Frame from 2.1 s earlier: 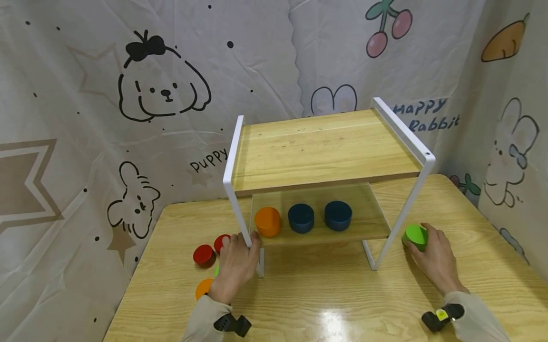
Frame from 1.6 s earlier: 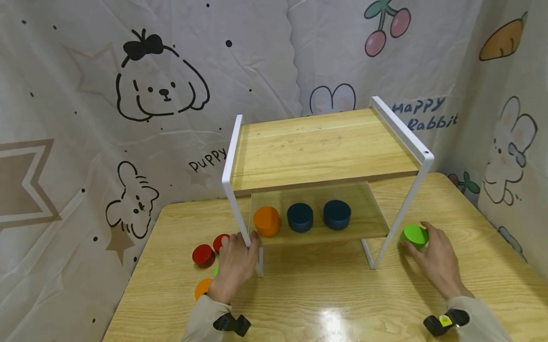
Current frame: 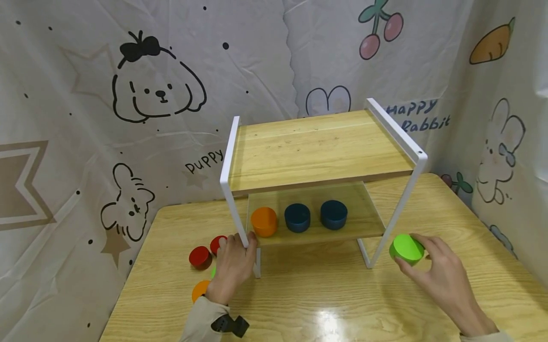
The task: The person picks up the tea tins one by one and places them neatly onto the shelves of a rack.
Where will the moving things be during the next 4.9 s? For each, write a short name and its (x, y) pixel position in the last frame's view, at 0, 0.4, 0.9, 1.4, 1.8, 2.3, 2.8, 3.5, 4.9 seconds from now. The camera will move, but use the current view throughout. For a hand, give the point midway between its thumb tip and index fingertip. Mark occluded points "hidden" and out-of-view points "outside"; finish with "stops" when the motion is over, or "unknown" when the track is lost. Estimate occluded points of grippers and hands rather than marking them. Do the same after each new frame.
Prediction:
green round tea tin: (407, 250) (397, 256) (377, 248) (369, 234) (365, 226) (365, 215) stops
right hand: (400, 247) (392, 254) (372, 247) (363, 232) (360, 223) (361, 211) (361, 208) (361, 206) (377, 237)

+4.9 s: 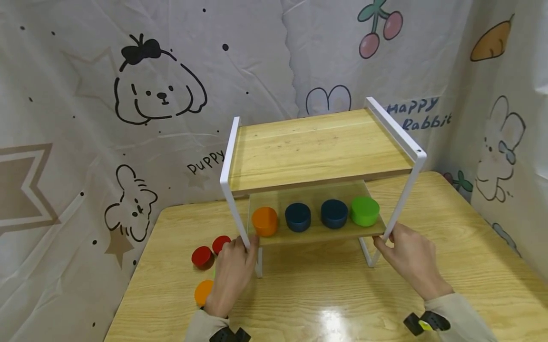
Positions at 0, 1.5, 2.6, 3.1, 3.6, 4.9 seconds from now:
orange round tea tin: (205, 293) (205, 293) (205, 292) (208, 279) (225, 263) (290, 206)
left hand: (253, 246) (219, 277) (211, 286) (213, 274) (233, 256) (298, 207)

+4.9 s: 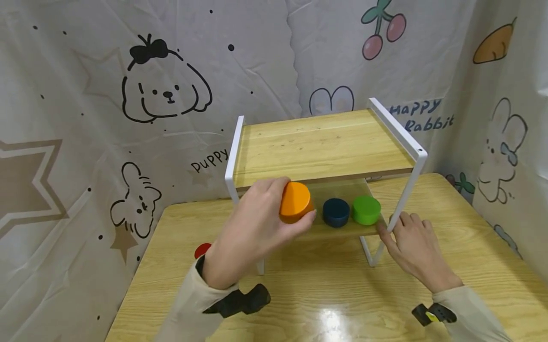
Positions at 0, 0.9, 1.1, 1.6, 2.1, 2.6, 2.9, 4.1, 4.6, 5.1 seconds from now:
orange round tea tin: (294, 202) (365, 148) (381, 149) (395, 146) (390, 148) stops
left hand: (301, 204) (365, 160) (379, 160) (397, 156) (372, 143) (331, 180) (303, 210) (231, 267) (229, 265) (230, 261)

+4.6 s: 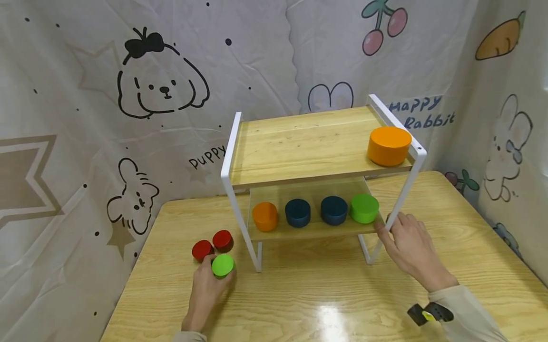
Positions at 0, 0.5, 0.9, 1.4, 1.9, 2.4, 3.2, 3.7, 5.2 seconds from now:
green round tea tin: (223, 266) (222, 264) (223, 260) (224, 260) (234, 257) (268, 244) (322, 178) (336, 156) (341, 151)
left hand: (226, 262) (227, 259) (229, 255) (230, 254) (241, 252) (273, 239) (325, 176) (339, 155) (316, 157)

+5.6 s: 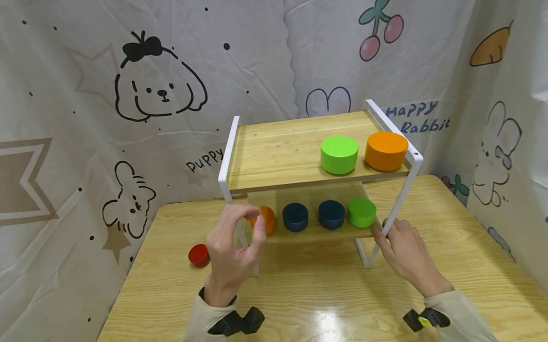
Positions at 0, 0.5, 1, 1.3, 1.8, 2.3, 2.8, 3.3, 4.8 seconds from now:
red round tea tin: (200, 255) (200, 255) (200, 254) (201, 255) (199, 255) (190, 238) (192, 225) (220, 204) (291, 157)
left hand: (257, 214) (211, 243) (207, 249) (204, 250) (204, 250) (197, 230) (197, 215) (227, 193) (295, 152)

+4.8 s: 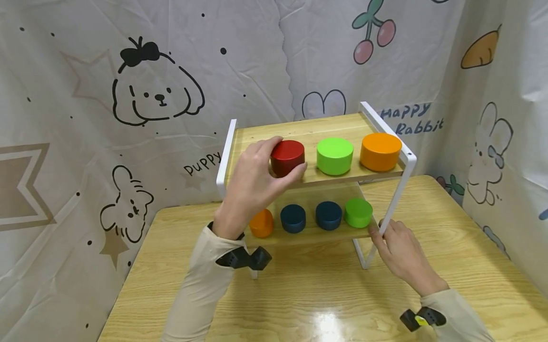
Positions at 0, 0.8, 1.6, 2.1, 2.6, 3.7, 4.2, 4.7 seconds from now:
red round tea tin: (218, 248) (218, 248) (218, 248) (218, 248) (218, 247) (184, 199) (195, 181) (233, 165)
left hand: (291, 153) (293, 156) (207, 197) (219, 239) (220, 244) (191, 193) (202, 174) (238, 160)

